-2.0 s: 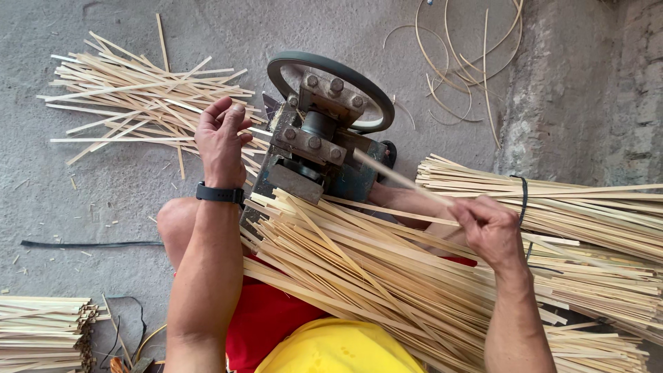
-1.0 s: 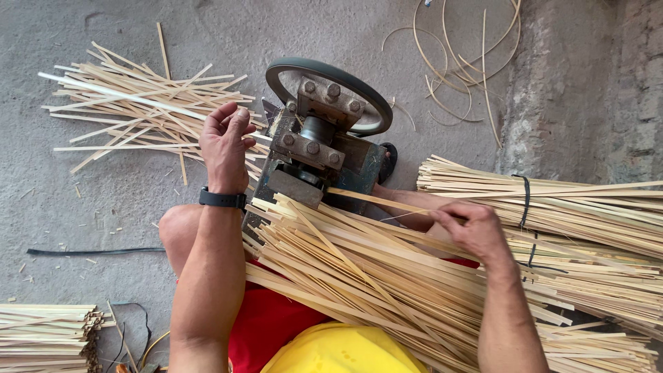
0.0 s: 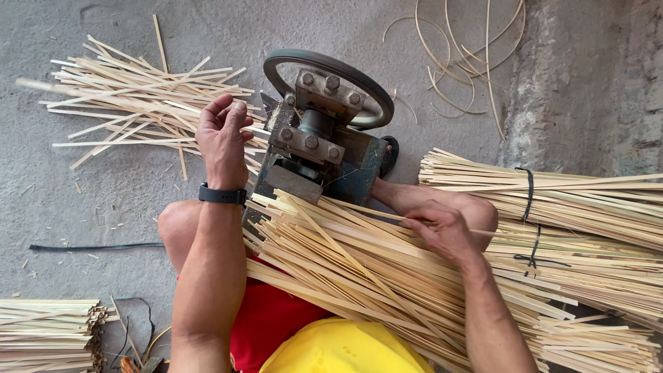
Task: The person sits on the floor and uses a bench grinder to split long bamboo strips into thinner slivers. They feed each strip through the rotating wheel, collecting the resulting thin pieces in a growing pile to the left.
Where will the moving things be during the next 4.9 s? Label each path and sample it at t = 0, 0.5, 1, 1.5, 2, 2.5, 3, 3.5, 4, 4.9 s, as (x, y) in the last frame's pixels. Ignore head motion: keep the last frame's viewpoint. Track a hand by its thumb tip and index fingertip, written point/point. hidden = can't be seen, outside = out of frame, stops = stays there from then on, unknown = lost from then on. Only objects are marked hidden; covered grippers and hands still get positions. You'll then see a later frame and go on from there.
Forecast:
thin bamboo strip: (412, 220) (417, 188) (193, 79) (136, 93) (135, 84) (149, 82) (152, 77) (158, 74) (163, 63) (179, 64)
thin bamboo strip: hidden hidden hidden hidden (413, 238) (467, 200) (381, 174) hidden hidden hidden
thin bamboo strip: hidden hidden hidden hidden hidden hidden hidden (467, 218) (413, 183) hidden
left hand: (240, 104)/(230, 97) (240, 102)/(232, 96) (231, 96)/(237, 82) (186, 97)/(196, 87) (197, 99)/(206, 90) (172, 99)/(181, 87) (192, 91)/(201, 100) (206, 92)/(213, 96) (219, 93)/(222, 95) (228, 93)/(232, 94)
right hand: (405, 224)/(405, 214) (395, 182)/(396, 172) (393, 205)/(394, 189) (394, 231)/(396, 224) (401, 249)/(405, 241) (451, 200)/(454, 191) (397, 184)/(397, 176) (437, 218)/(437, 215) (404, 182)/(406, 176) (432, 192)/(437, 184)

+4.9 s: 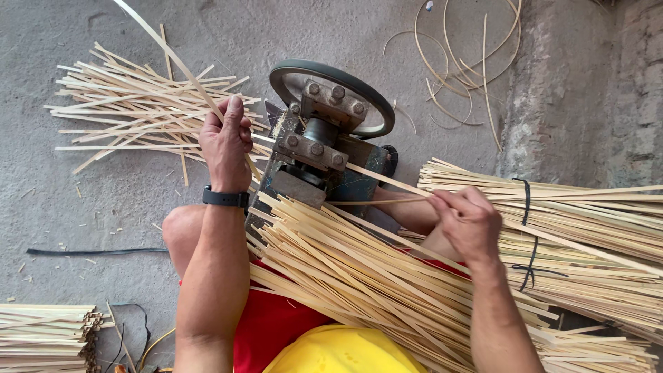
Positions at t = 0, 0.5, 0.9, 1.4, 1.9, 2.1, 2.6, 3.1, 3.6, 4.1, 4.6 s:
thin bamboo strip: (186, 72) (190, 73) (192, 72) (193, 70) (189, 71) (191, 72) (193, 71) (144, 111) (156, 90) (149, 58) (250, 46)
thin bamboo strip: (487, 216) (373, 178) hidden hidden hidden hidden hidden hidden hidden hidden hidden
thin bamboo strip: (414, 199) (414, 199) (443, 199) (484, 209) (361, 170) (147, 90) hidden hidden hidden hidden hidden
thin bamboo strip: hidden hidden hidden hidden hidden (417, 243) (484, 224) (455, 208) (189, 85) (250, 47) (427, 180)
left hand: (234, 101)/(237, 102) (238, 101)/(240, 99) (237, 101)/(240, 101) (240, 101)/(242, 100) (236, 100)/(238, 100) (238, 101)/(241, 101) (239, 101)/(241, 101) (233, 100)/(235, 102) (238, 103)/(243, 97) (240, 107)/(259, 111) (275, 158)/(302, 150)
right hand: (432, 201)/(437, 193) (389, 187)/(386, 181) (394, 208)/(397, 203) (433, 198)/(440, 190) (403, 203)/(402, 191) (399, 241)/(398, 237) (457, 213)/(456, 209) (415, 191)/(414, 187) (416, 194)/(416, 191) (404, 204)/(409, 183) (459, 190)/(463, 188)

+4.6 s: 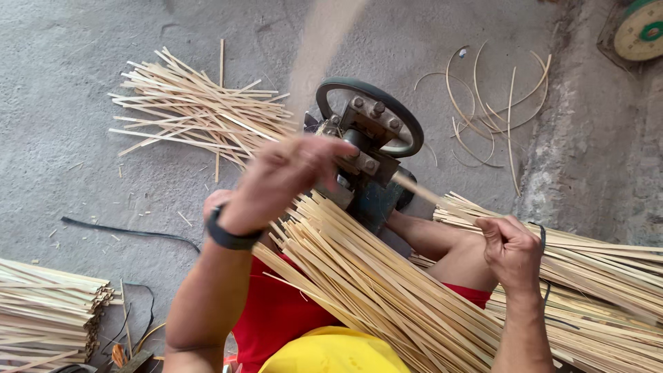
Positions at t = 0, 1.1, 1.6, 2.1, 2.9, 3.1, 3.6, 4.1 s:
thin bamboo strip: (316, 57) (217, 78) (186, 92) (189, 84) (191, 94) (186, 81) (194, 81) (204, 84)
thin bamboo strip: (445, 204) (226, 80) (215, 78) (233, 68) (223, 74) (228, 72) (237, 69) (246, 80)
thin bamboo strip: hidden hidden (441, 255) (438, 219) hidden hidden hidden hidden
thin bamboo strip: hidden hidden hidden hidden (462, 240) (496, 246) (427, 209) (190, 119)
left hand: (318, 153)/(342, 150) (273, 105)/(286, 103) (242, 103)/(259, 101) (251, 104)/(260, 114) (260, 108)/(270, 109) (264, 107)/(271, 113) (278, 109)/(279, 111) (277, 108)/(280, 113)
right hand: (476, 217)/(479, 217) (406, 263)/(408, 260) (426, 255)/(426, 248) (415, 209)/(420, 200) (449, 241)/(450, 238) (447, 221)/(448, 217) (414, 210)/(421, 199) (423, 259)/(424, 256)

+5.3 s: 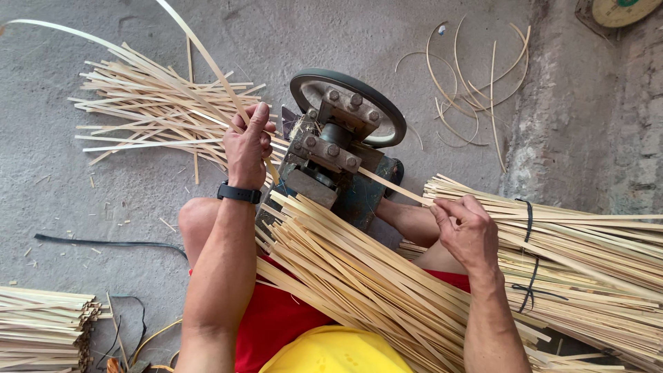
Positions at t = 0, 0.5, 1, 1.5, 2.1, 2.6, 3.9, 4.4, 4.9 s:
thin bamboo strip: (477, 225) (408, 204) (360, 171) hidden hidden hidden hidden hidden hidden
thin bamboo strip: hidden hidden hidden (424, 249) (475, 223) (482, 231) hidden hidden hidden
thin bamboo strip: hidden hidden hidden hidden hidden hidden (440, 247) (470, 229) (237, 113)
right hand: (431, 208)/(433, 199) (410, 206)/(413, 201) (412, 233)/(415, 226) (410, 248)/(409, 242) (467, 230)/(468, 224) (448, 215)/(447, 210) (423, 248)/(429, 243) (417, 204)/(419, 198) (408, 234)/(410, 220)

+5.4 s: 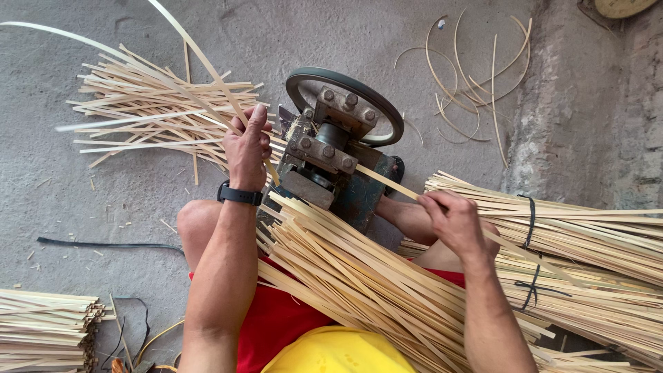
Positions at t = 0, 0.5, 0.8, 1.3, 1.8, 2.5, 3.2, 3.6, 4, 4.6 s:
thin bamboo strip: (168, 83) (175, 105) (172, 105) (151, 129) (35, 131) (159, 90) (170, 104) (172, 101) (169, 98) (171, 95)
thin bamboo strip: (214, 74) (201, 97) (195, 95) (223, 190) (59, 52) (161, 79) (174, 94) (177, 92) (174, 92) (177, 87)
thin bamboo strip: (471, 223) (371, 176) (205, 100) (318, 139) (459, 188) (373, 178) hidden hidden hidden hidden
thin bamboo strip: hidden hidden hidden hidden hidden hidden (415, 252) (464, 215) (477, 230) (463, 227)
left hand: (258, 110)/(260, 110) (254, 116)/(254, 123) (252, 114)/(251, 110) (214, 131)/(226, 116) (131, 126)/(161, 117) (226, 114)/(236, 111) (244, 123)/(244, 125) (247, 123)/(247, 125) (246, 123)/(247, 124) (252, 123)/(252, 124)
right hand: (418, 199)/(419, 197) (419, 207)/(419, 204) (402, 234)/(401, 227) (384, 205)/(389, 176) (440, 189)/(444, 175) (407, 200)/(412, 192) (400, 246)/(399, 243) (449, 213)/(451, 204) (403, 203)/(404, 193) (397, 195)/(397, 187)

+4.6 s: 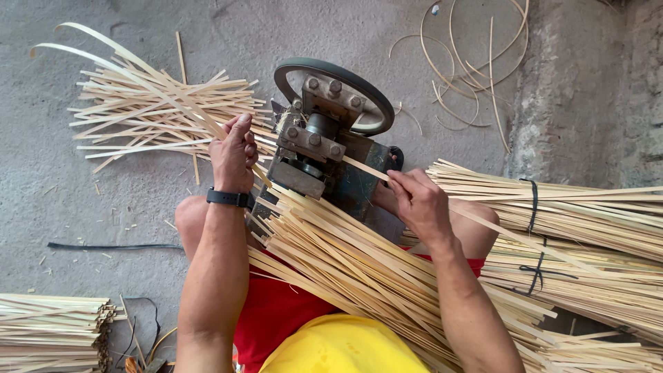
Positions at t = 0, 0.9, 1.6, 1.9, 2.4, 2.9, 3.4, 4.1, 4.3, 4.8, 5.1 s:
thin bamboo strip: (461, 211) (140, 168) stops
thin bamboo strip: hidden hidden (441, 227) (447, 222) (487, 219) (363, 163) hidden hidden hidden hidden hidden
thin bamboo strip: hidden hidden hidden (431, 227) (425, 227) (427, 227) (459, 259) (435, 228) (445, 235) (474, 238) (491, 204)
thin bamboo strip: hidden hidden hidden hidden hidden hidden (443, 230) (440, 202) (365, 165) hidden hidden
right hand: (393, 182)/(393, 174) (380, 243)/(382, 233) (406, 227)/(408, 214) (420, 229)/(422, 213) (420, 197)/(424, 189) (410, 213)/(411, 197) (436, 237)/(433, 227) (414, 205)/(420, 186) (414, 249)/(424, 207) (446, 235)/(447, 229) (461, 201)/(464, 195)

